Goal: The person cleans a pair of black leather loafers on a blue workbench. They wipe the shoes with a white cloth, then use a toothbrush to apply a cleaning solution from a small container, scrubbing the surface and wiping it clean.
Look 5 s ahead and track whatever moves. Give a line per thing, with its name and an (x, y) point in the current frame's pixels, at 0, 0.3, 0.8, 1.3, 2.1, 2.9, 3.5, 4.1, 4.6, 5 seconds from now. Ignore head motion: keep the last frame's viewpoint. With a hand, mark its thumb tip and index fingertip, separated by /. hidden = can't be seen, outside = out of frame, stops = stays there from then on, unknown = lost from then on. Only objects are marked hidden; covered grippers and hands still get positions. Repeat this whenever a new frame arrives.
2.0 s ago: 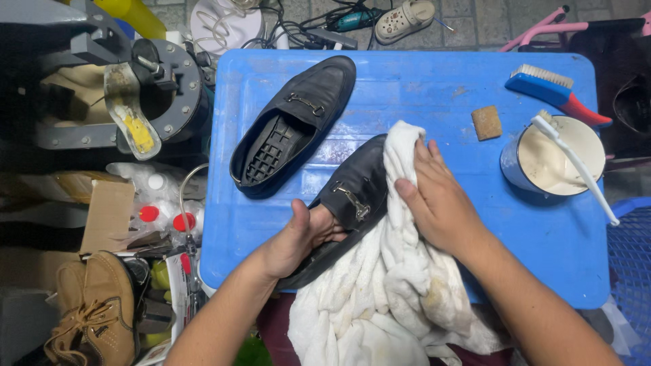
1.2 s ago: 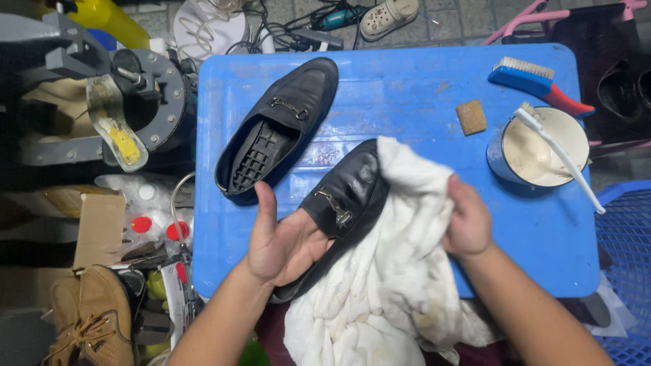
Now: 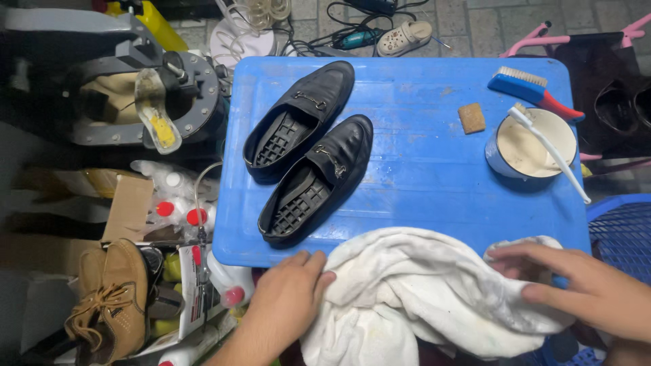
white cloth: (427, 295) (446, 319) (445, 293) (400, 298) (393, 304) (436, 285) (445, 290) (437, 285) (444, 290) (420, 276)
left hand: (334, 278)/(320, 268) (382, 317)/(376, 298) (374, 287)/(367, 276) (318, 246)/(321, 202) (298, 255)/(282, 233) (335, 272)/(308, 274) (328, 350)/(342, 345) (408, 227)/(404, 209) (439, 288)/(442, 258) (339, 207)/(298, 174)
right hand: (517, 293)/(493, 257) (430, 281)/(405, 264) (546, 249)/(524, 240) (552, 312)/(528, 291) (391, 312)/(385, 224) (516, 254)/(509, 237) (518, 192)/(545, 175) (463, 182)/(464, 174) (448, 200)/(433, 188) (452, 169)/(448, 154)

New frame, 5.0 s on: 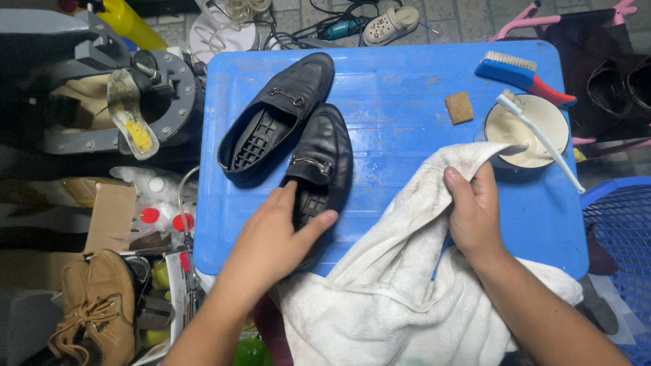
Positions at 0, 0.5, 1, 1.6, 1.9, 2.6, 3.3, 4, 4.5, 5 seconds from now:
black leather loafer with metal buckle: (318, 181) (310, 178) (319, 184) (320, 164) (305, 169) (324, 140) (329, 171) (370, 157) (375, 150) (383, 128)
white cloth: (417, 285) (399, 287) (374, 277) (382, 290) (393, 272) (377, 301) (393, 293) stops
left hand: (332, 213)/(290, 178) (306, 154)/(321, 150) (309, 161)/(343, 164) (295, 148)/(333, 149) (268, 147)/(309, 134) (231, 129)/(307, 105) (284, 157)/(332, 158) (363, 181)/(382, 169) (363, 194)/(359, 187) (367, 164)/(379, 135)
right hand: (451, 173)/(447, 157) (405, 196)/(407, 177) (342, 176)/(348, 131) (335, 228)/(334, 172) (396, 201)/(379, 131) (333, 254)/(306, 240) (361, 202)/(371, 137) (420, 145)/(426, 98) (404, 161)/(425, 100) (391, 176)/(396, 121)

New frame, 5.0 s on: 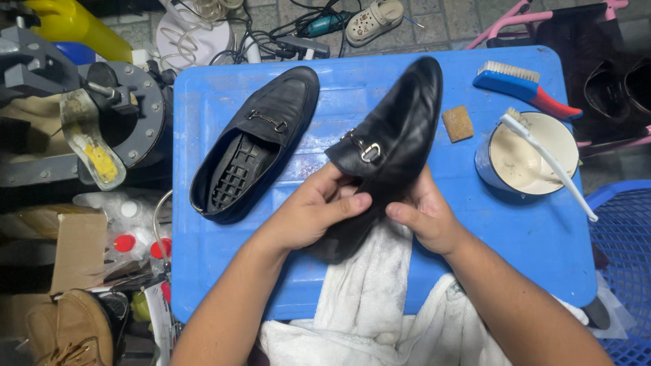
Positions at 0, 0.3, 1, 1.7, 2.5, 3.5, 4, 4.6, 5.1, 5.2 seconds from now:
black leather loafer with metal buckle: (382, 161) (349, 140) (322, 125) (369, 147) (370, 147) (361, 155) (366, 150) (372, 146) stops
white toothbrush: (550, 164) (550, 164) (550, 164) (576, 143) (525, 170) (430, 229) (433, 232) (429, 236) (433, 222) (430, 222)
left hand: (365, 199)/(377, 161) (355, 187)/(348, 137) (378, 209)/(339, 128) (380, 260)/(381, 149) (373, 205)/(363, 125) (379, 200)/(389, 198) (374, 244)/(356, 231) (378, 222)/(363, 219) (371, 197)/(386, 207) (366, 193)/(391, 192)
right hand: (392, 209)/(393, 141) (390, 227)/(375, 149) (408, 184)/(393, 149) (588, 158)/(593, 139) (530, 183)/(536, 166) (436, 240)/(436, 229) (435, 237)/(440, 231) (432, 242)/(435, 238) (433, 230)/(437, 229) (433, 229)/(438, 222)

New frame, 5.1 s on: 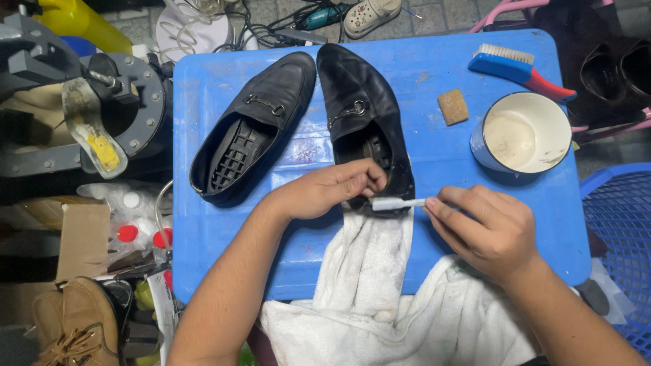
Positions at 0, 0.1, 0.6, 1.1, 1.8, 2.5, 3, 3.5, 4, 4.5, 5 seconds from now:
black leather loafer with metal buckle: (366, 130) (365, 128) (360, 134) (355, 140) (353, 140) (336, 147) (341, 129) (347, 129) (349, 123) stops
white toothbrush: (427, 202) (425, 202) (442, 207) (441, 201) (427, 203) (562, 126) (385, 200) (383, 192) (380, 206) (383, 228) (385, 215)
left hand: (366, 178)/(382, 190) (361, 174)/(386, 176) (368, 197)/(386, 182) (366, 211)/(378, 200) (346, 212)/(359, 200) (312, 208)/(325, 184) (332, 126)/(346, 128) (346, 134)/(358, 120) (349, 129)/(360, 121) (361, 146)/(367, 122) (353, 142)/(366, 117)
right hand: (427, 210)/(431, 208) (428, 209)/(432, 201) (445, 211)/(446, 204) (438, 213)/(443, 206) (434, 208)/(438, 199) (565, 136)/(569, 127) (394, 211)/(387, 196) (386, 216)/(381, 200) (386, 223)/(381, 208) (390, 235)/(387, 222) (395, 219)/(393, 208)

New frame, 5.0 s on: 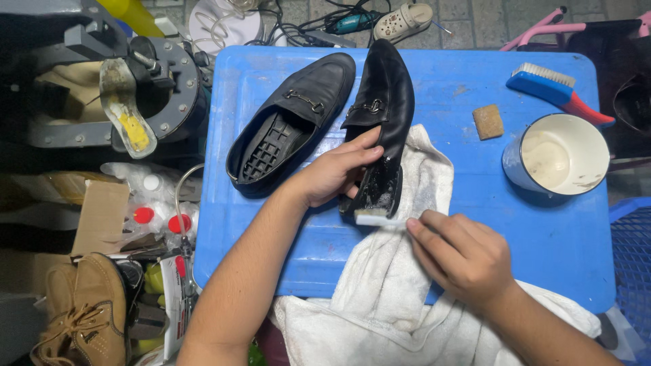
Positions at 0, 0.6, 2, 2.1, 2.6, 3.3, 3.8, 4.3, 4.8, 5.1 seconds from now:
black leather loafer with metal buckle: (379, 132) (383, 135) (371, 161) (380, 159) (378, 155) (384, 153) (352, 175) stops
white toothbrush: (409, 225) (440, 157) (604, 147) (615, 147) (449, 161) (459, 159) (430, 187) (452, 160) (431, 165) (443, 137)
left hand: (381, 149)/(394, 126) (346, 121)/(398, 139) (347, 139)/(377, 148) (347, 130)/(389, 143) (338, 119)/(391, 139) (347, 118)/(396, 137) (338, 151)/(346, 181) (333, 141)/(347, 183) (354, 169)/(342, 199) (347, 154)/(346, 195)
right hand: (417, 229)/(418, 219) (439, 170)/(440, 162) (613, 160)/(624, 146) (615, 157)/(628, 146) (448, 182)/(449, 169) (453, 170)/(457, 161) (434, 190)/(436, 178) (447, 168)/(450, 163) (432, 176)/(435, 172) (444, 146)/(448, 145)

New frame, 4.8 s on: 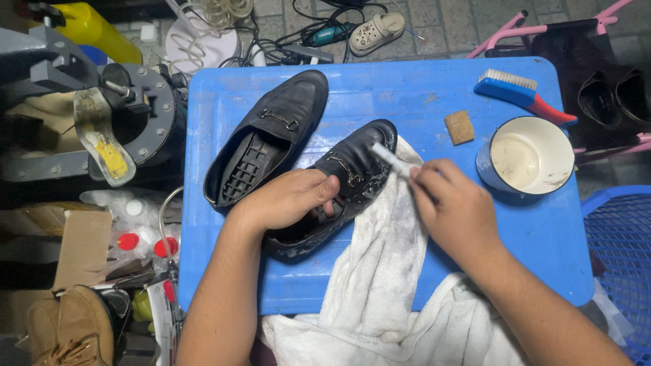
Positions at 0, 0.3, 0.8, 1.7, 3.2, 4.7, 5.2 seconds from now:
black leather loafer with metal buckle: (334, 190) (338, 188) (334, 179) (349, 179) (342, 176) (338, 165) (333, 162)
white toothbrush: (411, 171) (420, 143) (384, 179) (532, 171) (397, 158) (400, 139) (393, 153)
left hand: (334, 181)/(327, 210) (327, 166)/(331, 205) (295, 130)/(355, 160) (300, 130)/(367, 144) (287, 122)/(366, 148) (247, 117)/(350, 122) (270, 115)/(346, 126)
right hand: (413, 182)/(415, 178) (422, 152)/(426, 151) (389, 186)/(391, 179) (538, 176)/(540, 171) (399, 162)/(401, 154) (409, 155)/(413, 151) (397, 158)/(398, 154)

